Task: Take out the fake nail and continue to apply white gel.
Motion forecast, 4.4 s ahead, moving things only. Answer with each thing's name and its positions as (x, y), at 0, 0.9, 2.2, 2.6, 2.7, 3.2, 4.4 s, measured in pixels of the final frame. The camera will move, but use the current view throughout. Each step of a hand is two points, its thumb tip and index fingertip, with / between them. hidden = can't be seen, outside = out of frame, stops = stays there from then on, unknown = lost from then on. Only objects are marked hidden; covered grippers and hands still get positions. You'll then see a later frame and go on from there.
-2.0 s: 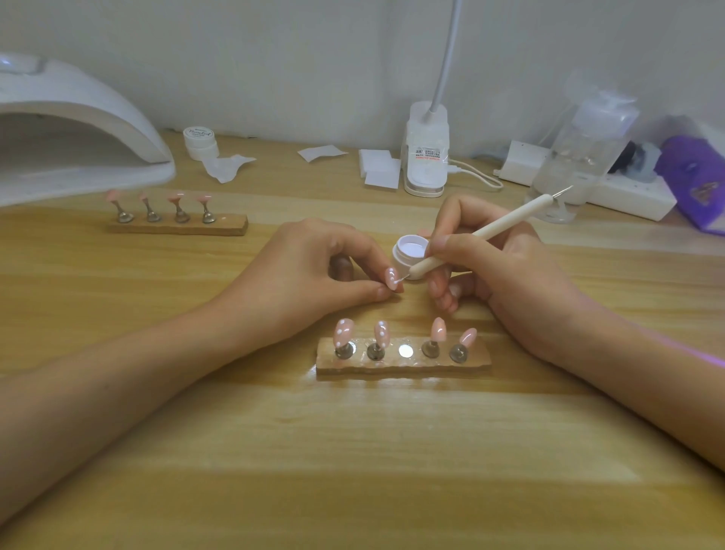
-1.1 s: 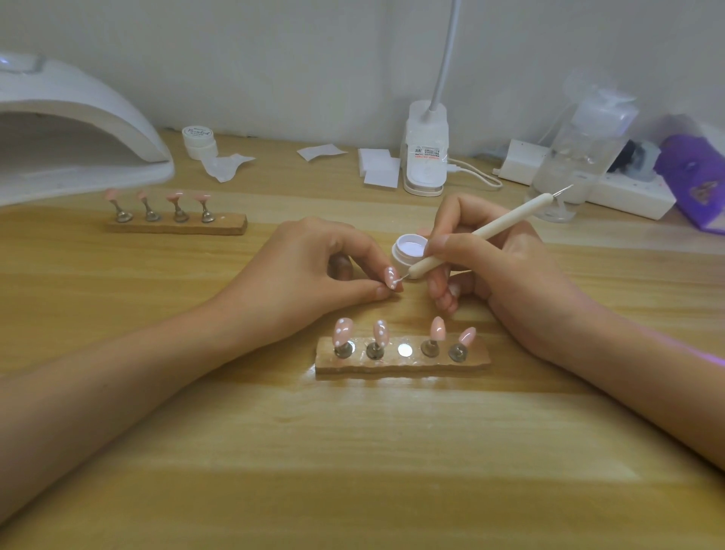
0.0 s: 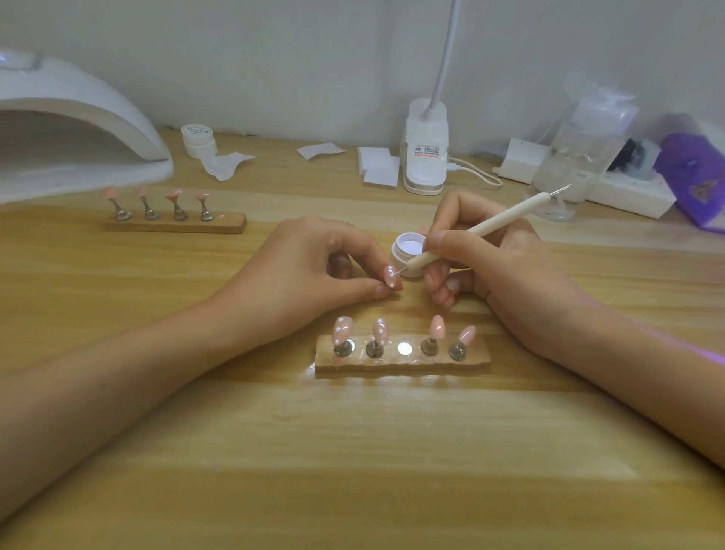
white dotting tool: (481, 229) (490, 225) (508, 211) (509, 210) (509, 211) (510, 210) (526, 195)
pink fake nail on metal holder: (391, 277) (393, 281) (389, 223) (429, 344) (416, 340) (404, 329) (401, 334)
pink fake nail on metal holder: (436, 329) (436, 329) (436, 329) (436, 329) (436, 329) (436, 329) (411, 221)
left hand: (394, 292)/(398, 287) (392, 297)/(399, 292) (419, 250)/(396, 239) (430, 357)/(432, 349) (419, 352)/(424, 336) (402, 348)/(404, 338) (444, 245)/(432, 240)
right hand: (421, 240)/(443, 254) (430, 231)/(451, 244) (460, 209)/(478, 225) (461, 209)/(482, 226) (461, 209)/(482, 226) (460, 209)/(483, 226) (482, 185)/(497, 206)

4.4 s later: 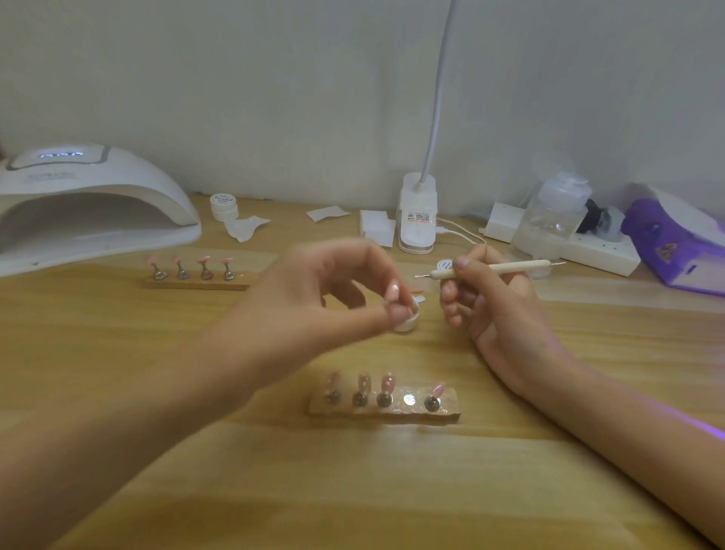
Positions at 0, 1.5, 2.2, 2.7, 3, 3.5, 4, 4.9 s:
white dotting tool: (491, 269) (481, 264) (479, 266) (460, 286) (454, 291) stops
pink fake nail on metal holder: (393, 294) (383, 304) (384, 333) stops
left hand: (415, 318)/(407, 312) (384, 315)/(386, 310) (389, 343)/(384, 340) stops
right hand: (454, 260)/(468, 277) (446, 253)/(456, 272) (447, 257)/(457, 274) (420, 280)/(439, 296) (418, 289)/(434, 302) stops

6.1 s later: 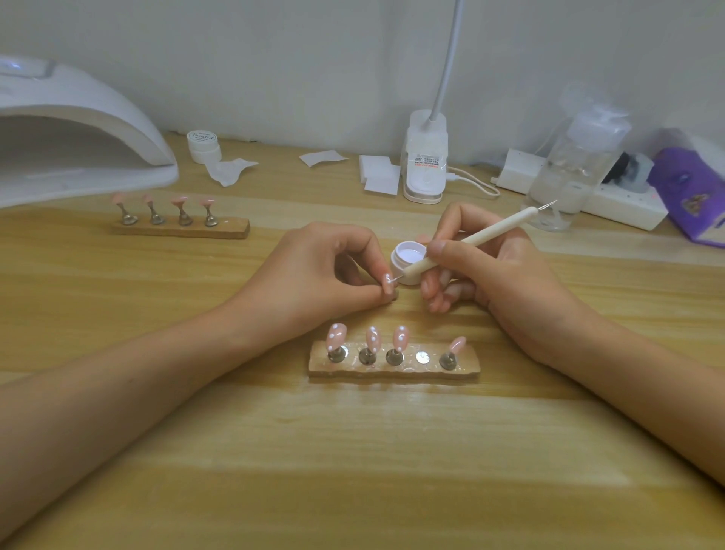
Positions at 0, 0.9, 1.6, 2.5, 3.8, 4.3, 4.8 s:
white dotting tool: (471, 242) (472, 245) (472, 244) (481, 227) (512, 206) (502, 219) (475, 240)
right hand: (424, 245)/(441, 256) (422, 250)/(444, 263) (423, 250)/(444, 262) (434, 226)/(456, 240) (473, 186)/(486, 212) (457, 205)/(472, 226) (426, 243)/(447, 259)

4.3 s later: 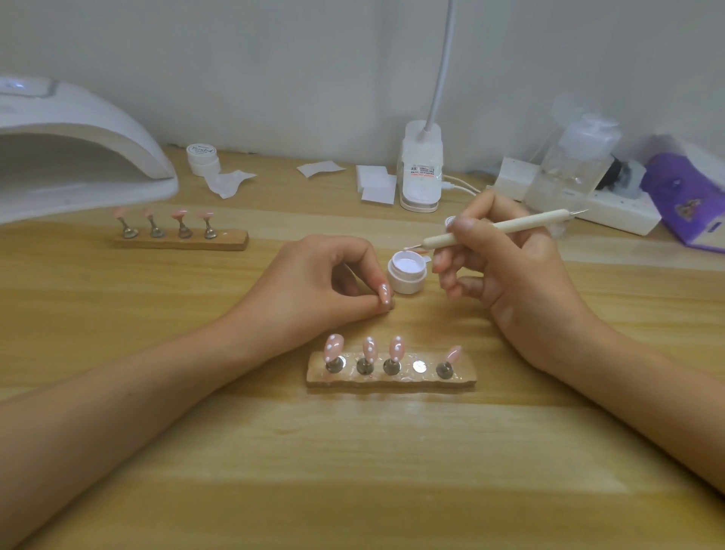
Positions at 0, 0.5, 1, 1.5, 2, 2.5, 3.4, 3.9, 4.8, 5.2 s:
white dotting tool: (495, 229) (469, 251) (468, 253) (470, 250) (478, 244) (475, 245) (470, 249) (478, 241) (469, 253) (468, 254)
right hand: (450, 216)/(466, 236) (421, 253)/(441, 269) (417, 257)/(436, 270) (418, 254)/(439, 268) (429, 238)/(451, 259) (427, 241)/(448, 259) (421, 250)/(439, 265) (430, 235)/(447, 253) (422, 259)/(438, 273) (421, 261)/(437, 275)

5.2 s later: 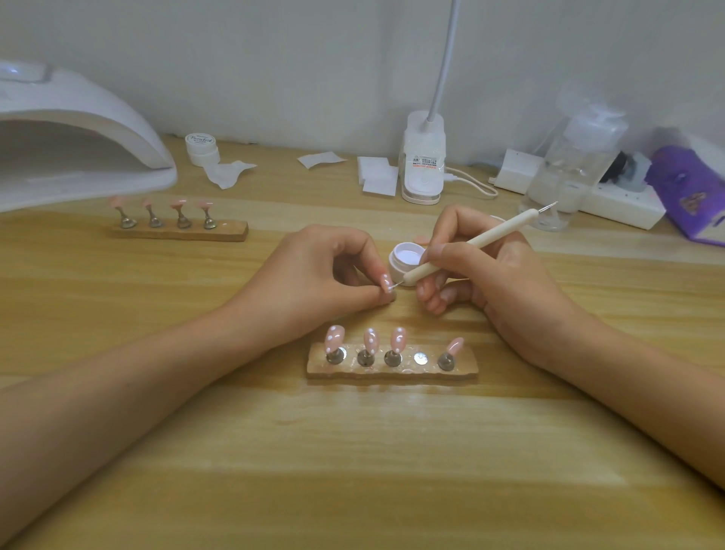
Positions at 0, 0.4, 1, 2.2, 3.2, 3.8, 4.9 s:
white dotting tool: (471, 245) (471, 245) (481, 238) (501, 217) (501, 217) (501, 217) (482, 222)
pink fake nail on metal holder: (386, 284) (386, 284) (386, 284) (403, 244) (423, 344) hidden (426, 344)
pink fake nail on metal holder: (454, 347) (454, 347) (454, 347) (454, 347) (454, 347) hidden (382, 241)
left hand: (394, 295)/(387, 289) (394, 296)/(387, 289) (396, 296)/(387, 290) (433, 260)/(408, 254) (451, 357)/(433, 333) (475, 348)/(458, 361) (379, 252)/(385, 250)
right hand: (423, 252)/(440, 266) (422, 250)/(439, 266) (430, 241)/(449, 258) (459, 207)/(477, 225) (464, 208)/(475, 223) (460, 206)/(475, 224) (435, 220)/(457, 238)

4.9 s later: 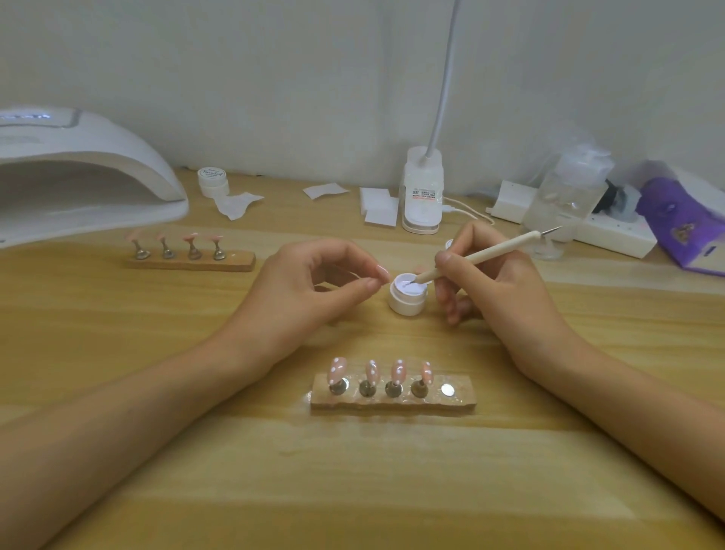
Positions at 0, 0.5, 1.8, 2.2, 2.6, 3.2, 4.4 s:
white dotting tool: (478, 256) (472, 260) (476, 258) (471, 260) (477, 257) (496, 244) (469, 271)
pink fake nail on metal holder: (383, 273) (384, 283) (389, 312) stops
left hand: (380, 285)/(386, 283) (382, 296)/(381, 289) (386, 324)/(389, 319) (387, 328)/(390, 323) stops
right hand: (433, 253)/(454, 271) (428, 259)/(449, 274) (433, 252)/(452, 268) (428, 256)/(448, 274) (435, 249)/(455, 270) (464, 226)/(470, 254) (421, 268)/(444, 286)

